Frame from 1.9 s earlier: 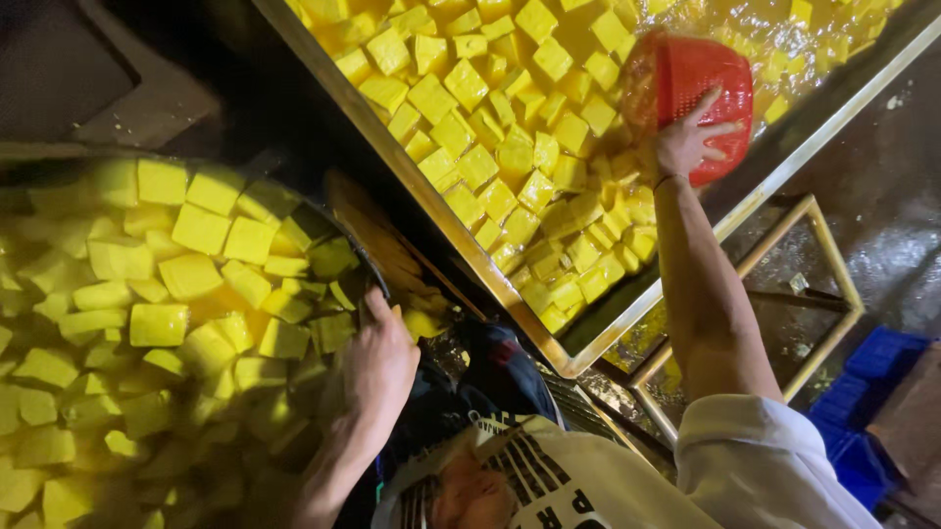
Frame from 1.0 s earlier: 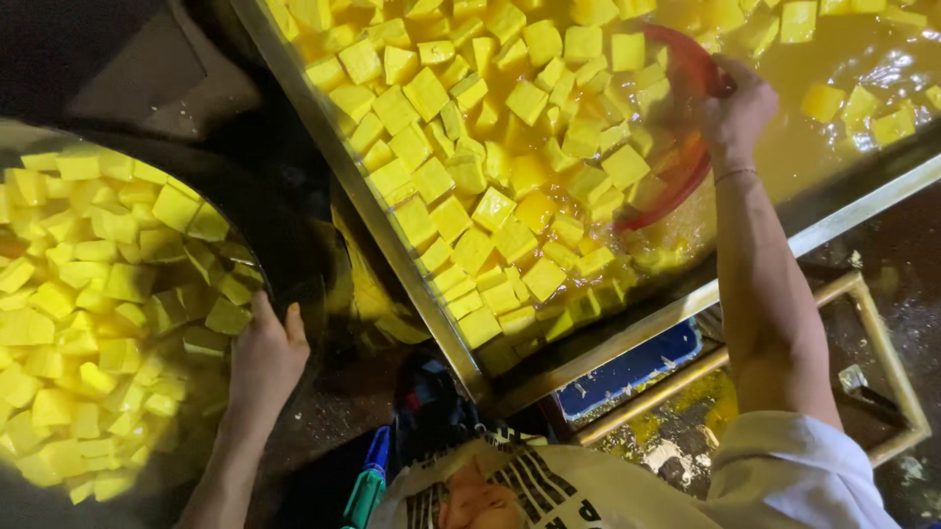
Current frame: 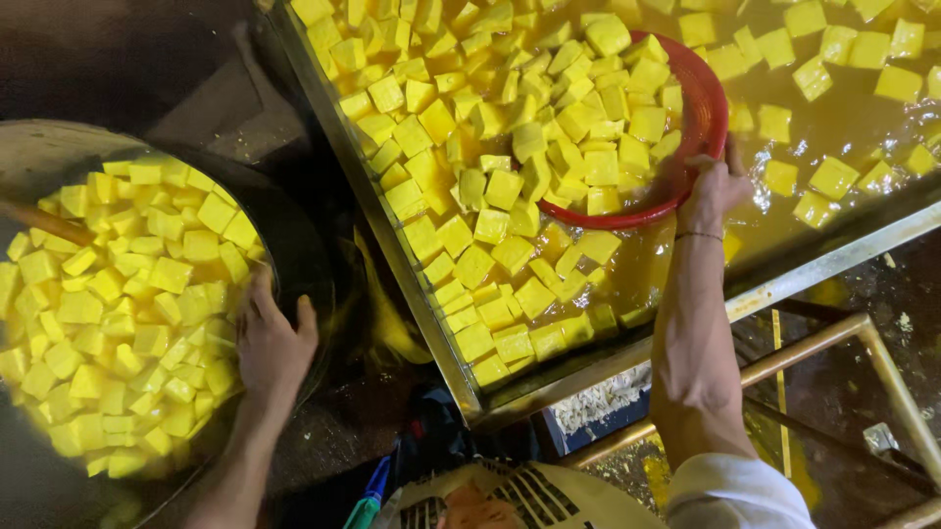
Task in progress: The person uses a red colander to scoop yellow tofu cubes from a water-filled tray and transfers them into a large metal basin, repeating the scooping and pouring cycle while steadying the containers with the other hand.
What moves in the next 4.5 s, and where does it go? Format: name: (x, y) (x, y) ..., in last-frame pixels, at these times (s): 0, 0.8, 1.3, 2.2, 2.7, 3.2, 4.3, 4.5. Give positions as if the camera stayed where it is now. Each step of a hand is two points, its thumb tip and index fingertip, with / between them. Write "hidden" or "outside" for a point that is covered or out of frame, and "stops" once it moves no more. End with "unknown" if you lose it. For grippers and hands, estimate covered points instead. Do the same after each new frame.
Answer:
red plastic colander: (625, 129) (657, 135) (595, 158) outside outside outside outside outside
batch of yellow tofu cubes: (585, 121) (641, 119) (555, 145) outside outside outside hidden hidden
left hand: (301, 296)/(264, 267) (593, 181)/(579, 169) (498, 281)/(481, 238) outside outside outside outside outside
right hand: (693, 154)/(730, 119) (735, 174)/(767, 122) (761, 197)/(787, 108) outside outside outside outside outside

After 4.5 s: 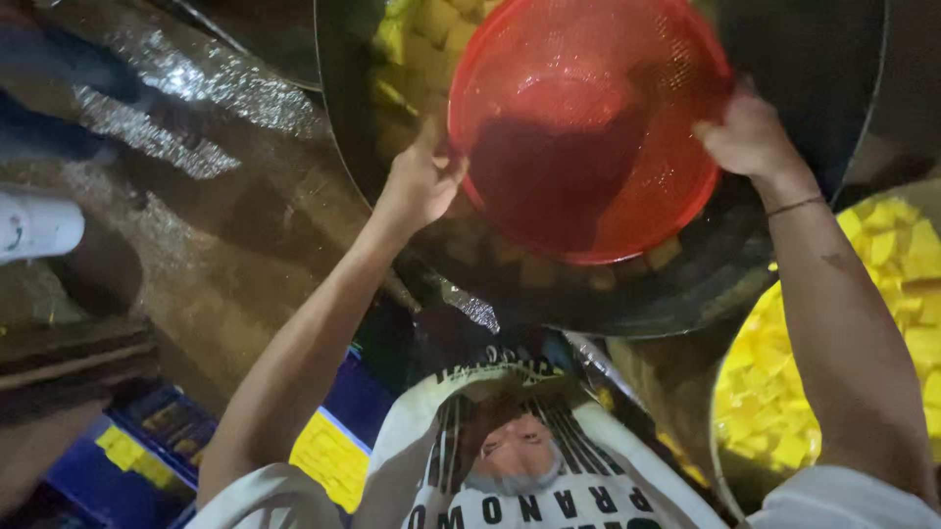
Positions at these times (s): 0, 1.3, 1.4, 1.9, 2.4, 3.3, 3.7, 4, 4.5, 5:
red plastic colander: (591, 121) outside outside outside outside outside outside outside outside outside
left hand: (464, 155)/(440, 120) (568, 275)/(541, 269) (571, 286)/(556, 283) outside outside/(909, 517) (933, 503)/outside (922, 488)/outside (923, 493)/(938, 486) (934, 523)/outside (928, 510)/outside
right hand: (695, 121)/(712, 73) outside outside outside outside outside outside outside outside outside

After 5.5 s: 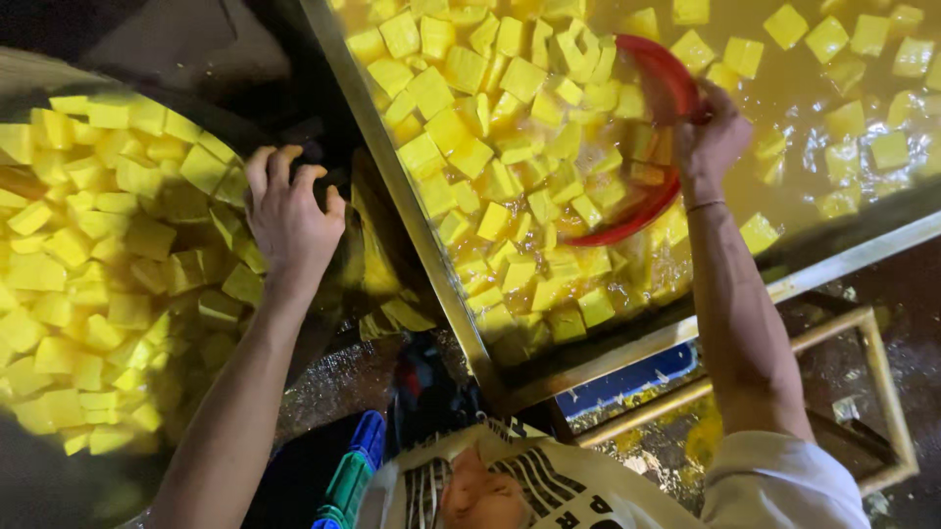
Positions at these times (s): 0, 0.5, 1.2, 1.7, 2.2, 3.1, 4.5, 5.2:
red plastic colander: (632, 140) (615, 111) (690, 122) (660, 142) (652, 137) (645, 121) (158, 160) (202, 27)
batch of yellow tofu cubes: hidden hidden hidden hidden (617, 148) (620, 99) (212, 167) (177, 238)
left hand: (330, 190)/(320, 177) (323, 182)/(314, 169) (312, 180)/(305, 170) (310, 187)/(301, 182) (306, 178)/(302, 171) (577, 156)/(561, 149) (229, 288)/(257, 267) (288, 227)/(324, 194)
right hand: (682, 96)/(700, 72) (682, 111)/(709, 70) (786, 112)/(795, 72) (709, 112)/(711, 73) (711, 136)/(735, 98) (727, 147)/(749, 100) (139, 74)/outside unknown

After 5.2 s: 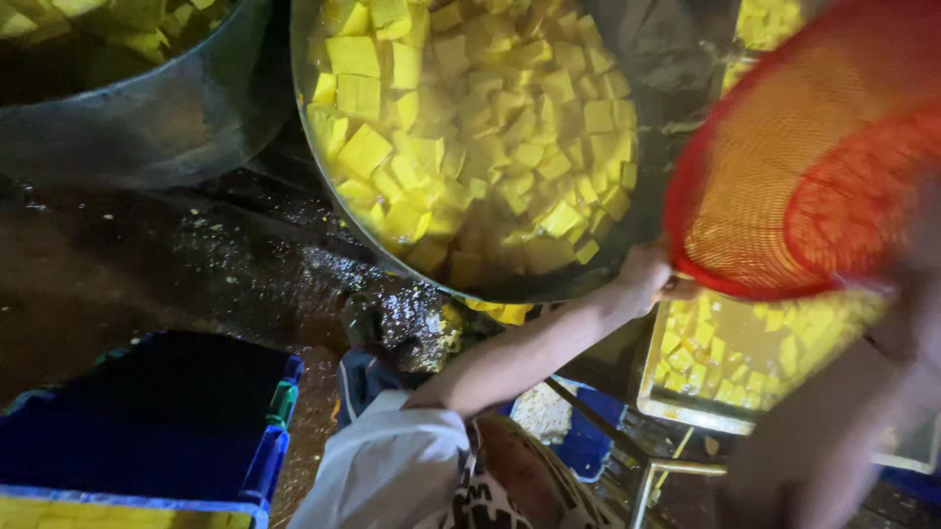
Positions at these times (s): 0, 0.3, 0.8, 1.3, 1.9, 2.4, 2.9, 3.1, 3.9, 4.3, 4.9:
red plastic colander: (816, 162) (751, 355) (698, 331) (696, 339) (771, 384) (796, 313) (814, 262) (801, 284) (748, 350) (726, 335) (722, 312)
left hand: (680, 234)/(690, 233) (553, 290)/(545, 276) (473, 253)/(478, 240) (458, 280)/(474, 262) (650, 236)/(661, 172) (608, 212)/(632, 160) (588, 195)/(617, 144) (595, 196)/(621, 146) (635, 230)/(652, 178) (625, 224)/(644, 174) (601, 202)/(623, 163)

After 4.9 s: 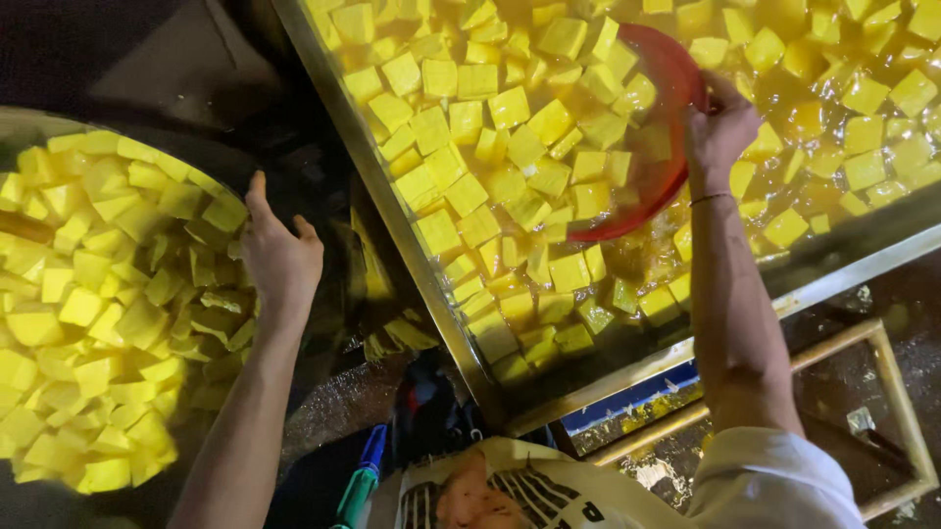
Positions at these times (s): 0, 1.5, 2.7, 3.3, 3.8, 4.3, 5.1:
red plastic colander: (629, 132) (654, 142) (616, 127) (638, 151) (179, 241) (145, 216) (118, 138)
batch of yellow tofu cubes: hidden hidden (598, 120) (603, 133) (177, 220) (188, 213) (156, 293)
left hand: (298, 222)/(256, 175) (292, 215)/(257, 175) (516, 186)/(459, 148) (545, 241)/(534, 233) (143, 411)/(187, 380) (218, 320)/(245, 304) (254, 291)/(264, 243)
right hand: (690, 95)/(702, 62) (698, 90)/(689, 56) (703, 152)/(726, 112) (787, 161)/(818, 80) (354, 135)/(292, 3) (132, 159)/outside unknown

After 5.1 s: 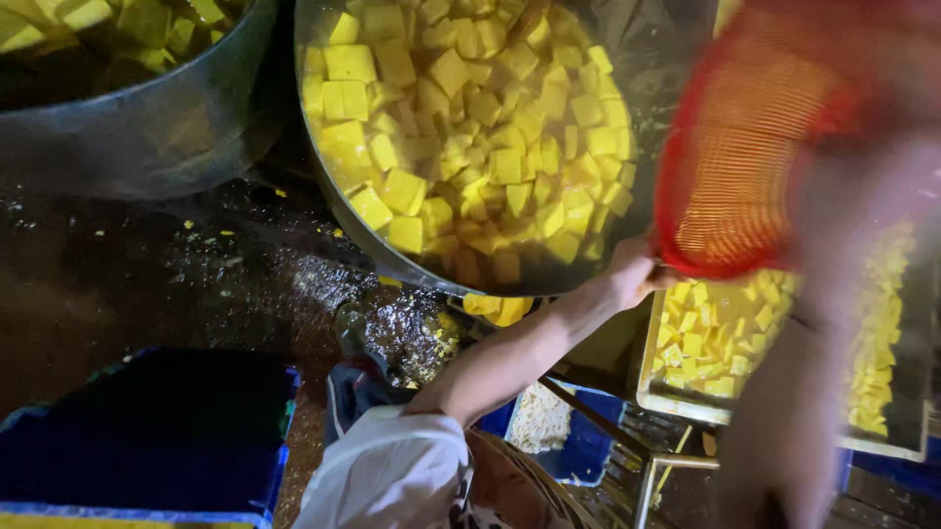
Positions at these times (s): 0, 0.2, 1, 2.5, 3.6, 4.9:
red plastic colander: (779, 140) (824, 288) (704, 406) (746, 372) (771, 371) (719, 329)
left hand: (676, 226)/(691, 210) (670, 260)/(662, 224) (463, 248)/(468, 231) (603, 229)/(610, 177) (599, 240)/(598, 197) (580, 237)/(582, 207)

